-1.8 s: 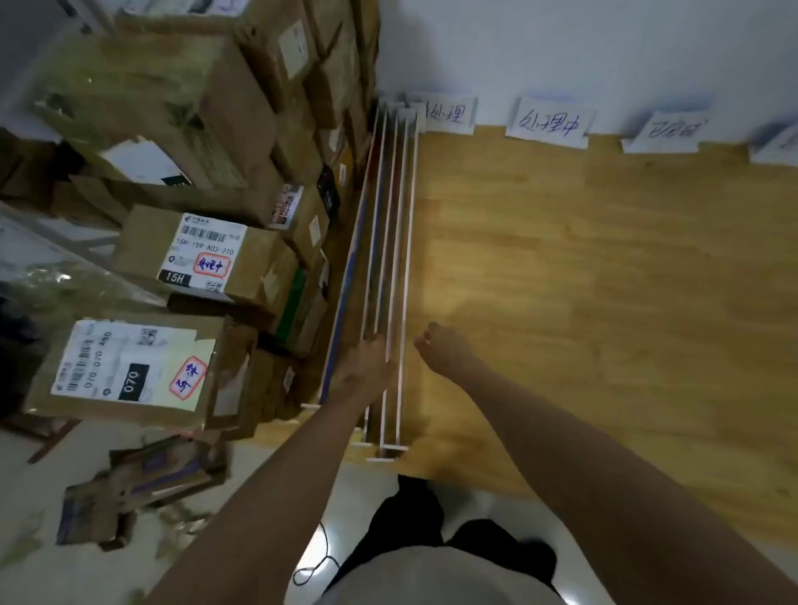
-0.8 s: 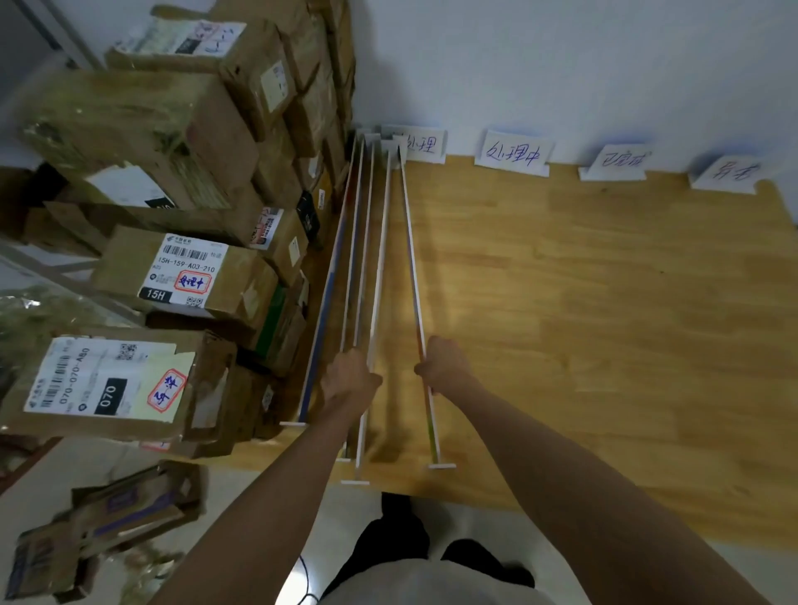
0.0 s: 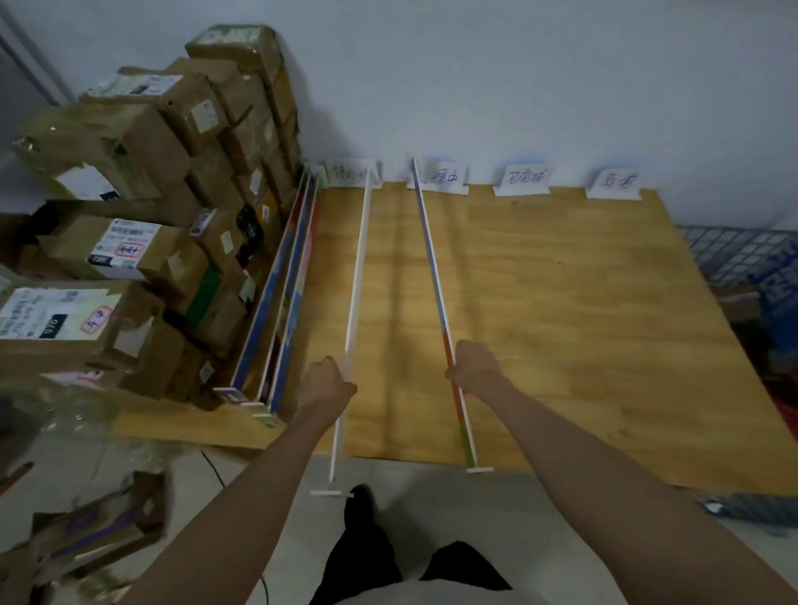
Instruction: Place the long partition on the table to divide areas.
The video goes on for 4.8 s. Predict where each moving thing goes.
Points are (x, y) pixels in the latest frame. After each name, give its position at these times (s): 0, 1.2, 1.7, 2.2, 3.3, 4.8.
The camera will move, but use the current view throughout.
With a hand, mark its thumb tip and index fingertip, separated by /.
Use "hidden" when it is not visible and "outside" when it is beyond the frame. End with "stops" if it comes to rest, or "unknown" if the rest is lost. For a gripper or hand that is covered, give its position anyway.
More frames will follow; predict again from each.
long blue, red and green partition: (440, 302) (718, 315) (726, 310) (717, 303) stops
long white-backed blue, red and green partition: (354, 314) (565, 297) (594, 304) (597, 297) (595, 299) (603, 291)
left hand: (354, 387)/(336, 381) (568, 356)/(555, 348) (617, 355)/(602, 350) (624, 351)/(609, 346) (627, 355)/(618, 348) (373, 354)/(350, 336)
right hand: (453, 370)/(458, 364) (725, 378)/(737, 376) (748, 363)/(759, 359) (741, 363)/(753, 357) (751, 360)/(764, 357) (479, 324)/(477, 296)

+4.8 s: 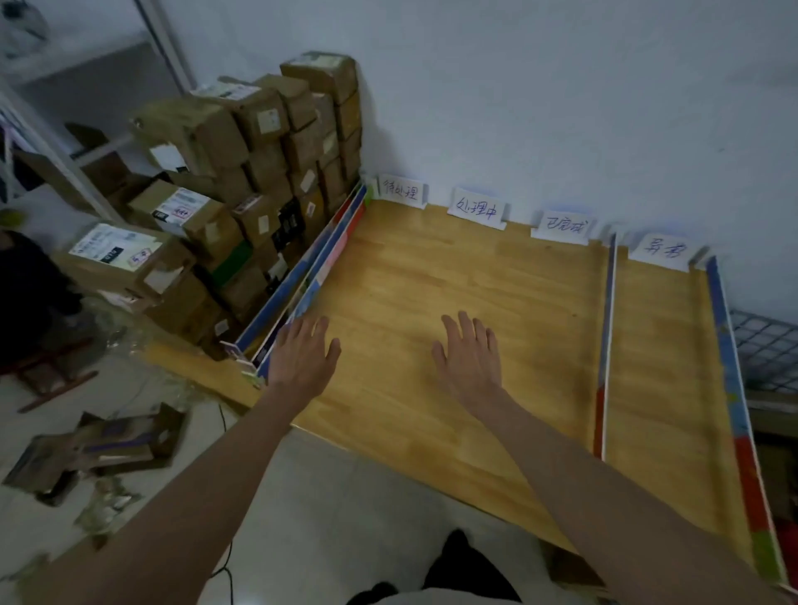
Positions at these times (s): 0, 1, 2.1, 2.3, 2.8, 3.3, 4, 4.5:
long white-backed multicolored partition: (322, 274) (322, 274) (345, 293) (352, 297) (420, 324) (493, 358) (497, 340) (496, 330)
long blue and dark purple partition: (307, 277) (307, 277) (305, 267) (303, 268) (332, 277) (375, 299) (390, 291) (393, 282)
left hand: (336, 340)/(325, 321) (270, 294)/(274, 304) (275, 322)/(283, 310) (271, 325)/(279, 311) (294, 343)/(301, 326) (339, 365)/(346, 346) (358, 346)/(364, 330) (368, 344)/(366, 323)
right hand: (438, 341)/(448, 317) (330, 302)/(342, 293) (291, 322)/(307, 317) (301, 330)/(317, 323) (369, 368)/(386, 360) (458, 407)/(471, 401) (465, 381)/(481, 376) (468, 368)/(482, 364)

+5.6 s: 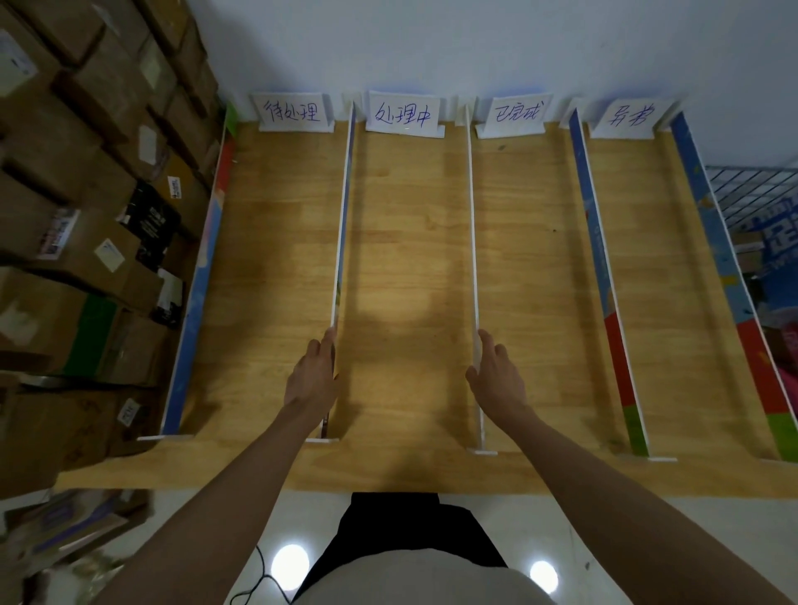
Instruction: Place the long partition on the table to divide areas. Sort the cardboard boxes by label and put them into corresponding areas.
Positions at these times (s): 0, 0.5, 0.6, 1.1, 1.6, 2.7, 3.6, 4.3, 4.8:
left hand: (344, 373)/(329, 329) (333, 373)/(321, 333) (333, 374)/(321, 337) (302, 370)/(286, 342) (185, 402)/(167, 380) unknown
right hand: (473, 368)/(481, 331) (477, 374)/(484, 340) (474, 374)/(484, 340) (461, 351)/(473, 318) (357, 379)/(368, 362) (322, 419)/(331, 404) (330, 422)/(338, 407) (328, 396)/(343, 376) (301, 459)/(315, 423)

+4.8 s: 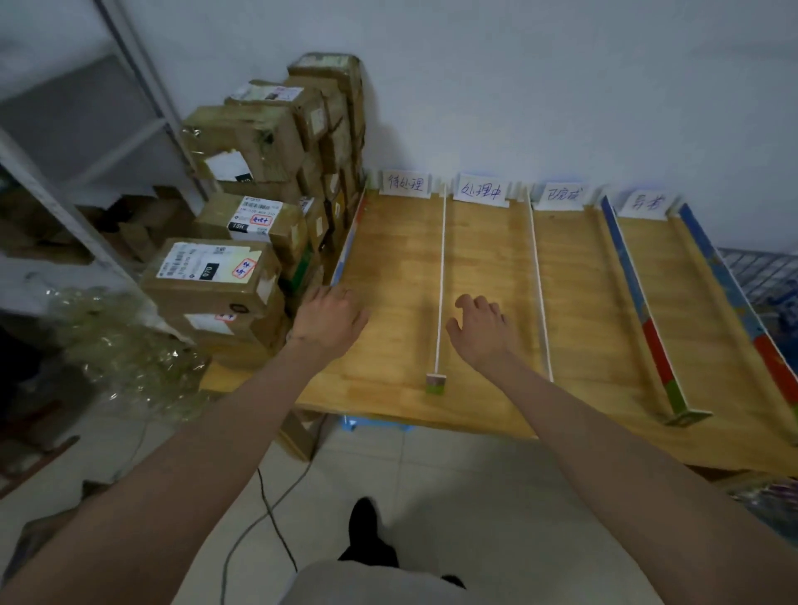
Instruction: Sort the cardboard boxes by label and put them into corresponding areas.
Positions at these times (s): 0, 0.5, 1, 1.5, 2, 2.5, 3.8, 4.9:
cardboard box with white 070 label and yellow note: (212, 274) (212, 274) (222, 273) (218, 262) (230, 269) (351, 288) (700, 323) (689, 242)
left hand: (366, 306)/(351, 300) (225, 280)/(214, 268) (168, 261)/(140, 263) (165, 247)/(151, 242) (182, 230)/(185, 214) (284, 244)/(284, 231) (625, 298)/(602, 284) (642, 241)/(619, 238)
right hand: (454, 318)/(459, 306) (344, 288)/(356, 277) (248, 257)/(277, 266) (240, 255)/(268, 247) (238, 260)/(256, 284) (370, 288)/(367, 323) (746, 322)/(719, 359) (713, 238)/(701, 260)

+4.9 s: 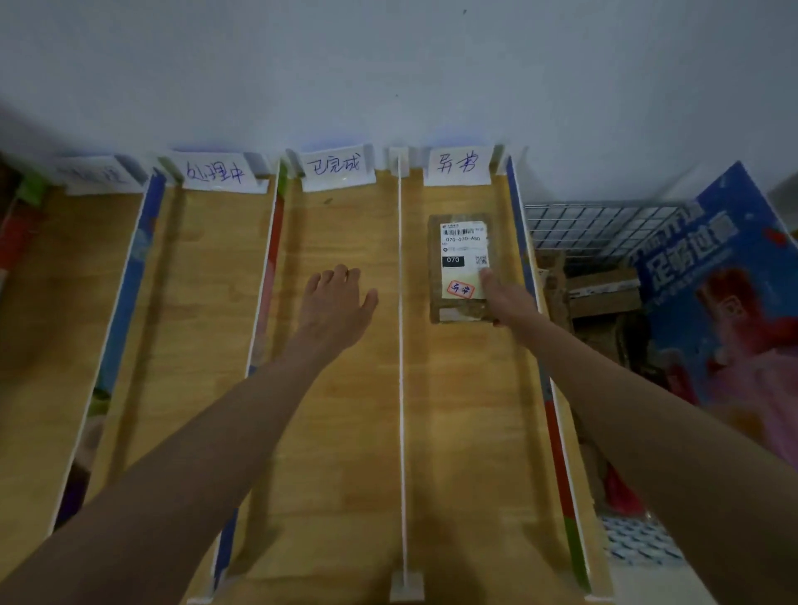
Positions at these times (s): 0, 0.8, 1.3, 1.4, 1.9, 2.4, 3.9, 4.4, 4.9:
cardboard box with white 070 label and yellow note: (461, 266) (431, 224) stops
left hand: (372, 289)/(354, 275) (374, 263)/(357, 251) (354, 264)/(335, 252) (334, 267)/(315, 254) (33, 472)/(20, 428) outside outside outside unknown
right hand: (483, 266)/(476, 295) (449, 220)/(449, 244) (449, 222)/(466, 221) (432, 228)/(447, 215) (178, 401)/(192, 347) outside outside outside unknown

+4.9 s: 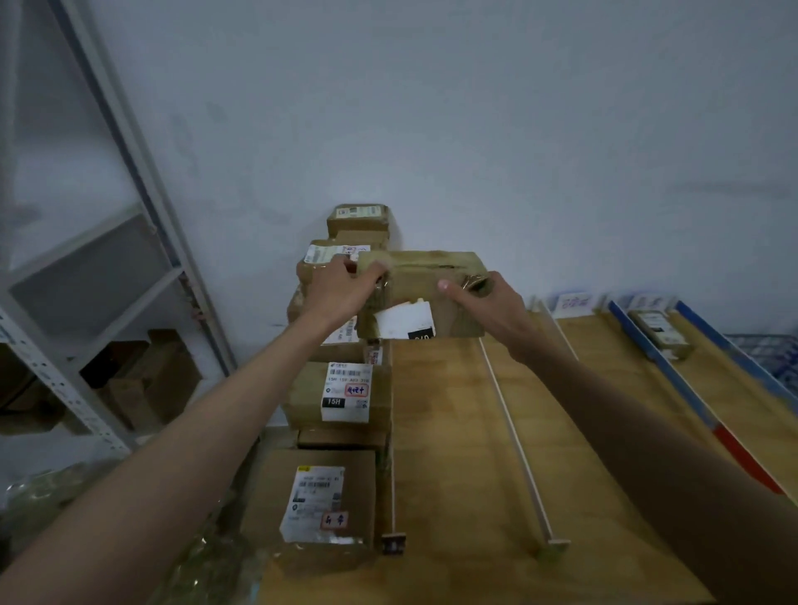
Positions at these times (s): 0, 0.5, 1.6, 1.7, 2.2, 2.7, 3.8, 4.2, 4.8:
taped cardboard box with torn white label: (421, 294) (502, 326) (578, 412) (606, 415) (725, 401) (729, 381) (591, 325) (591, 321) (593, 328)
left hand: (386, 260)/(363, 267) (475, 312)/(454, 282) (518, 373)/(499, 354) (536, 379)/(516, 361) (647, 388)/(615, 376) (666, 379)/(630, 371) (575, 337)/(556, 336) (573, 340)/(554, 338) (600, 335)/(575, 332)
right hand: (441, 282)/(461, 282) (556, 305)/(543, 336) (608, 414)/(626, 455) (635, 416)/(652, 458) (759, 407)/(776, 448) (754, 384)/(778, 422) (602, 327)/(611, 348) (608, 320)/(610, 343) (657, 323)/(652, 312)

